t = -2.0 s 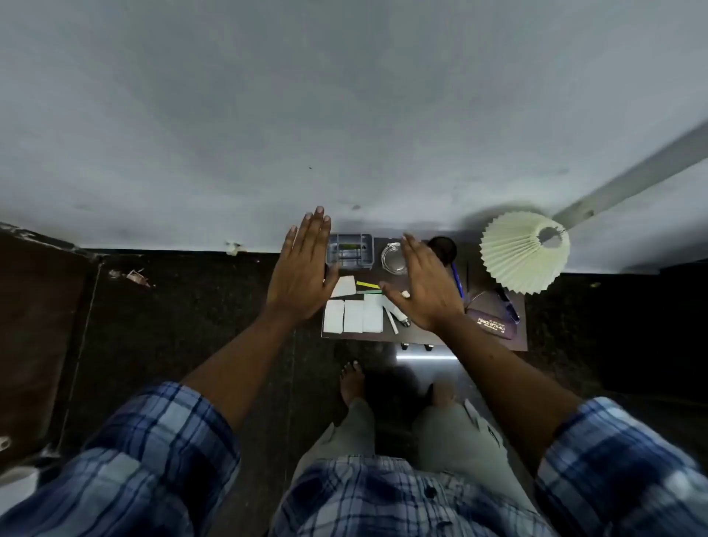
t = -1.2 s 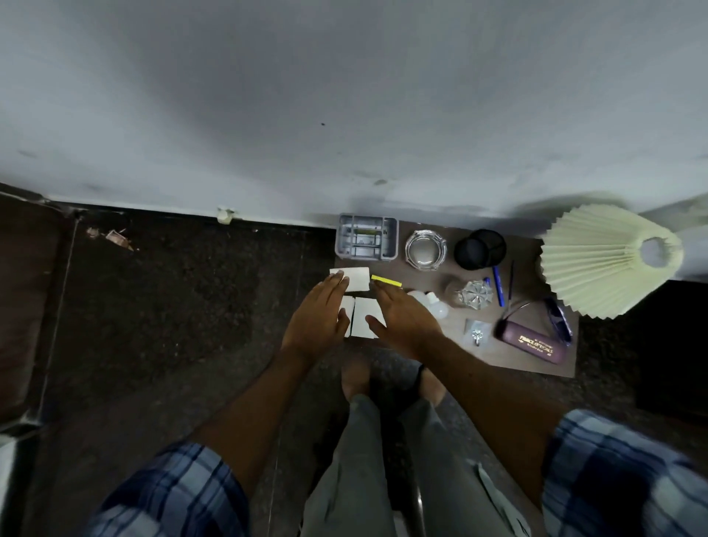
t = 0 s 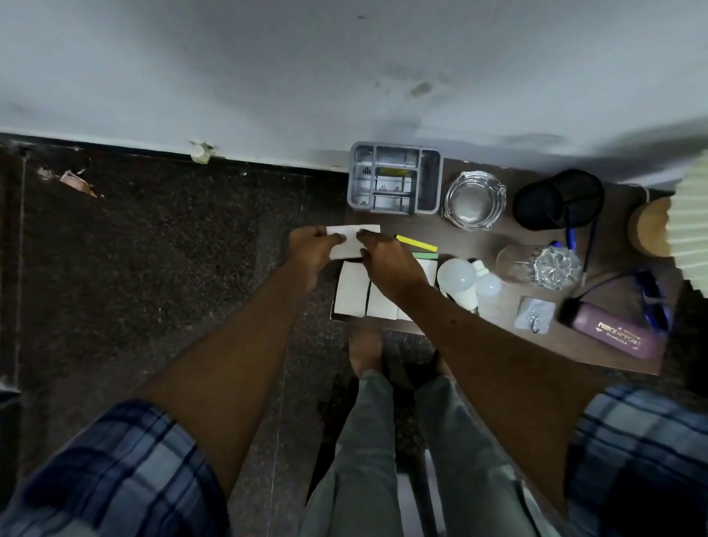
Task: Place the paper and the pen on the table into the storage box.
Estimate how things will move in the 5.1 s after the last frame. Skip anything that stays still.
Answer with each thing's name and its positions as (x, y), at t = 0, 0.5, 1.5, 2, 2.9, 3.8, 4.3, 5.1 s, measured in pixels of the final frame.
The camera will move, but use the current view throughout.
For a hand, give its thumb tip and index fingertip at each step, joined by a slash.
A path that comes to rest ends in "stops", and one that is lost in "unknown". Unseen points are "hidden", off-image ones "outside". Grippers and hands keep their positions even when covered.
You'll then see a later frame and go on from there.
folded white paper: (353, 240) (358, 248) (408, 148) (400, 153) (392, 154) stops
folded white paper: (352, 289) (352, 289) (352, 289) (352, 289) (352, 289) (349, 288) (340, 281) (399, 206)
left hand: (344, 239)/(337, 237) (343, 248)/(341, 241) (376, 238)/(369, 223) (371, 250)/(365, 238) (355, 278)/(338, 273) (338, 281)/(333, 277) (331, 277)/(328, 279) (371, 233)/(372, 231)
right hand: (365, 252)/(362, 233) (373, 250)/(385, 226) (427, 130)/(423, 122) (418, 133)/(411, 129) (427, 166)/(424, 161) (352, 290)/(355, 264) (339, 284)/(343, 251) (408, 189)/(405, 175)

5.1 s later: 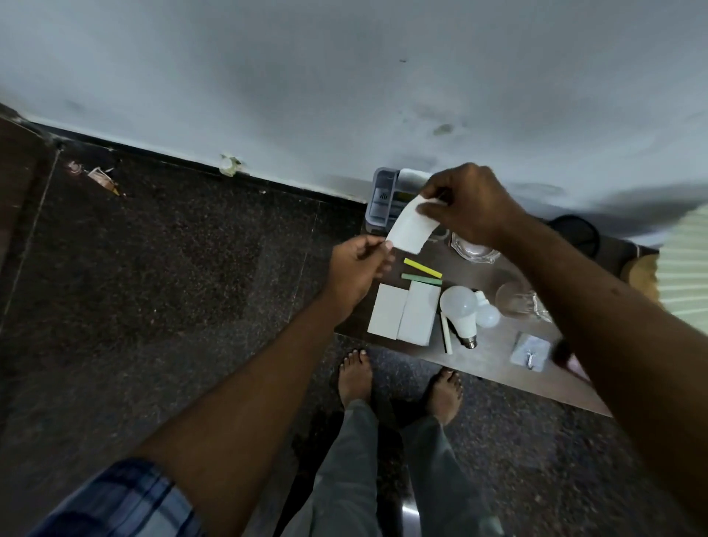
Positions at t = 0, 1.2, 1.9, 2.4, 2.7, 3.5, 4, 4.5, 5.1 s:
folded white paper: (414, 225) (406, 200) stops
folded white paper: (387, 311) (387, 311) (387, 311) (384, 308) (370, 301) (353, 291) (393, 276) (474, 214) (446, 205)
left hand: (384, 248)/(385, 248) (374, 303)/(361, 293) (379, 305)/(359, 294) (356, 289)/(345, 279) (343, 288)/(344, 283) (346, 285)/(342, 285) (382, 275)/(380, 268) (380, 271)/(382, 271) (379, 308)/(381, 309)
right hand: (424, 210)/(422, 198) (417, 196)/(412, 187) (423, 217)/(423, 205) (385, 318)/(395, 287) (370, 310)/(379, 278) (356, 290)/(364, 253) (401, 263)/(401, 260) (488, 206)/(492, 208) (458, 191)/(466, 187)

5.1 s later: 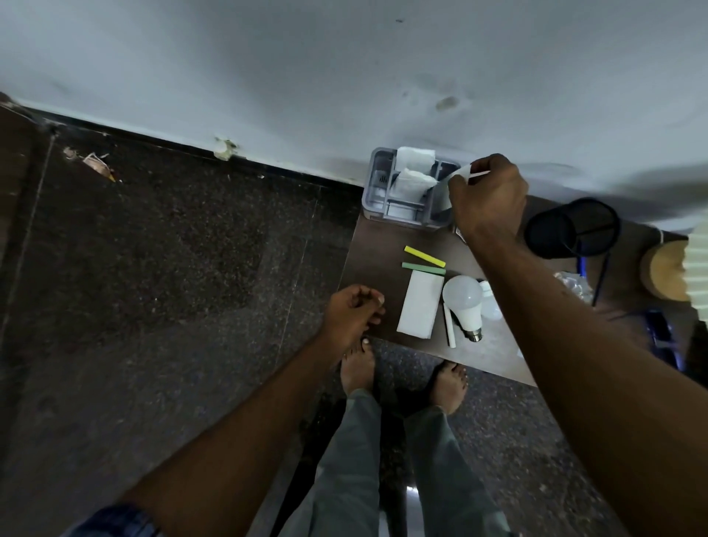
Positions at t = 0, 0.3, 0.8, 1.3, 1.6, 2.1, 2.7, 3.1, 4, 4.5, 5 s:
folded white paper: (420, 304) (420, 304) (420, 304) (417, 305) (389, 304) (352, 289) (352, 289) (342, 281) (378, 245) (404, 177) (388, 176)
left hand: (378, 299)/(380, 300) (373, 297)/(376, 298) (370, 294)/(372, 293) (349, 292)/(353, 293) (341, 283)/(345, 281) (336, 284)/(337, 280) (342, 290)/(337, 288) (336, 289)/(331, 286) (356, 255)/(354, 242) (349, 215)/(345, 202) (341, 267)/(345, 258)
right hand: (462, 173)/(471, 167) (465, 180)/(474, 175) (434, 261)/(435, 254) (418, 316)/(427, 279) (389, 308)/(400, 277) (347, 288)/(364, 278) (359, 277)/(371, 264) (361, 269)/(370, 258) (405, 231)/(412, 230) (430, 166)/(437, 145) (396, 155)/(405, 138)

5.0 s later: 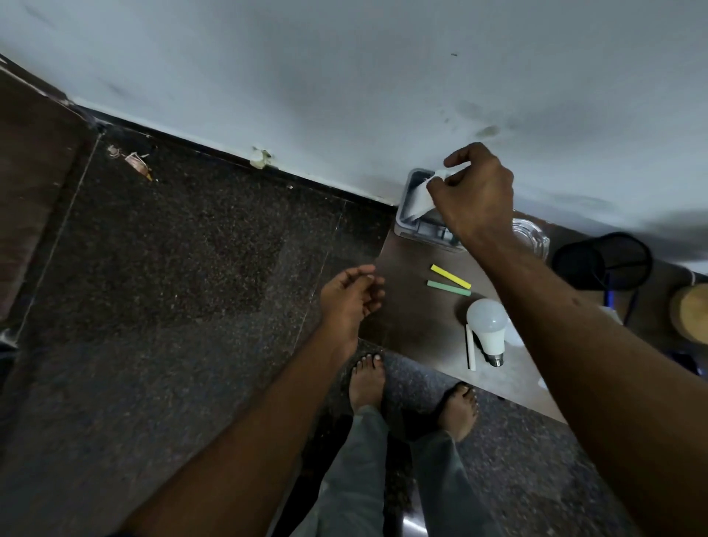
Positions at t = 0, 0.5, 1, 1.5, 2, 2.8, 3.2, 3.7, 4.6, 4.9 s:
folded white paper: (426, 196) (406, 202) stops
yellow chalk-like stick: (450, 276) (450, 276) (450, 276) (450, 276) (451, 274) (452, 226) (437, 225) (426, 224) stops
green chalk-like stick: (448, 288) (448, 288) (448, 288) (448, 288) (448, 288) (448, 288) (448, 288) (448, 288) (435, 277) (441, 261)
left hand: (370, 279)/(375, 270) (370, 282)/(377, 276) (405, 297)/(408, 288) (431, 274)/(430, 261) (431, 272)/(435, 265) (397, 282)/(405, 277) (394, 293)/(404, 289) (397, 292)/(405, 291) stops
right hand: (438, 177)/(446, 161) (445, 217)/(440, 207) (445, 298)/(447, 295) (470, 275)/(471, 275) (464, 274)/(462, 267) (455, 228)/(455, 218) (441, 228)/(434, 213) (448, 248)/(450, 247) (437, 283)/(440, 278) (442, 261)/(441, 260)

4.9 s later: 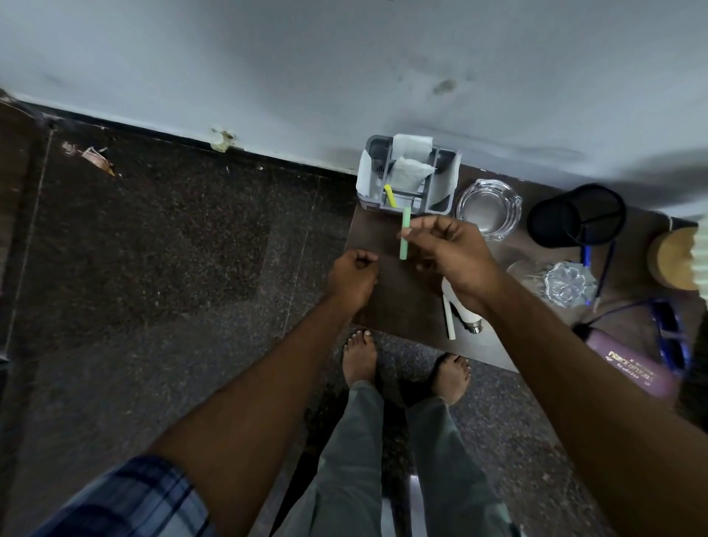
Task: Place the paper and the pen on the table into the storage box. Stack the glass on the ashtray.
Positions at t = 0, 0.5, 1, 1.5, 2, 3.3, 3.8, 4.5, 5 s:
green chalk-like stick: (405, 234) (421, 194) (409, 201) stops
white chalk-like stick: (449, 318) (449, 318) (449, 318) (449, 318) (449, 318) (425, 260) (419, 184) (409, 192) (405, 188)
left hand: (373, 265)/(375, 261) (376, 267)/(378, 263) (376, 268)/(377, 265) (381, 262)/(382, 264) (414, 298)/(411, 288) (421, 250)/(420, 257) (415, 202)/(428, 200) (408, 229)/(418, 228) (412, 232)/(419, 233)
right hand: (406, 234)/(405, 232) (427, 201)/(422, 190) (413, 206)/(403, 189) (419, 243)/(430, 225) (441, 327)/(452, 329) (443, 282)/(446, 275) (436, 178)/(433, 163) (415, 185)/(412, 169) (412, 186)/(414, 171)

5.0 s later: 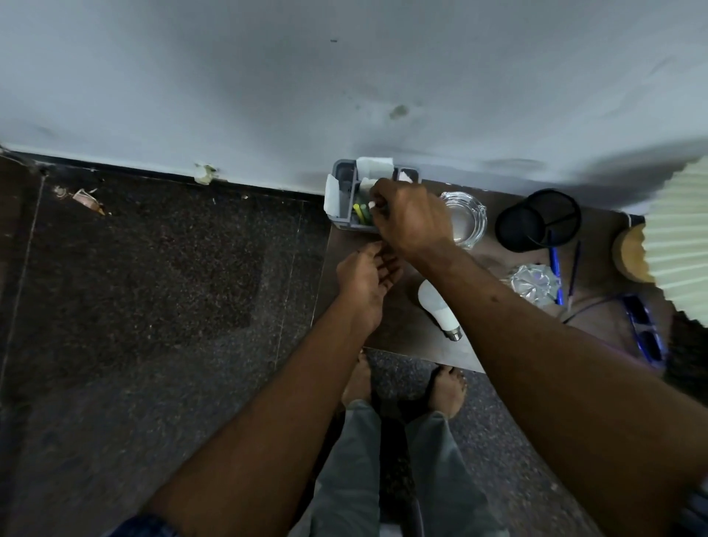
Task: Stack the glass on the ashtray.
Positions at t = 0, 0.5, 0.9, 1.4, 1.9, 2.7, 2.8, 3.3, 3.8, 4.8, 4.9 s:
clear drinking glass: (529, 285) (529, 285) (529, 285) (529, 285) (529, 286) (540, 295) (539, 293) (535, 290) (504, 228) (474, 208) (474, 209)
left hand: (381, 246)/(389, 248) (404, 275)/(407, 274) (458, 280)/(470, 282) (505, 271)/(518, 269) (521, 256)/(528, 269) (551, 267)/(539, 277) (548, 267)/(533, 275) (537, 285)/(523, 252) (498, 267)/(492, 201) (465, 238)/(462, 183) (467, 240)/(463, 185)
right hand: (375, 203)/(377, 190) (434, 270)/(439, 267) (504, 265)/(503, 262) (605, 289)/(604, 288) (565, 266)/(538, 278) (552, 309)/(561, 277) (550, 305)/(565, 274) (545, 298)/(551, 258) (493, 265)/(521, 212) (455, 234)/(491, 188) (455, 235)/(490, 189)

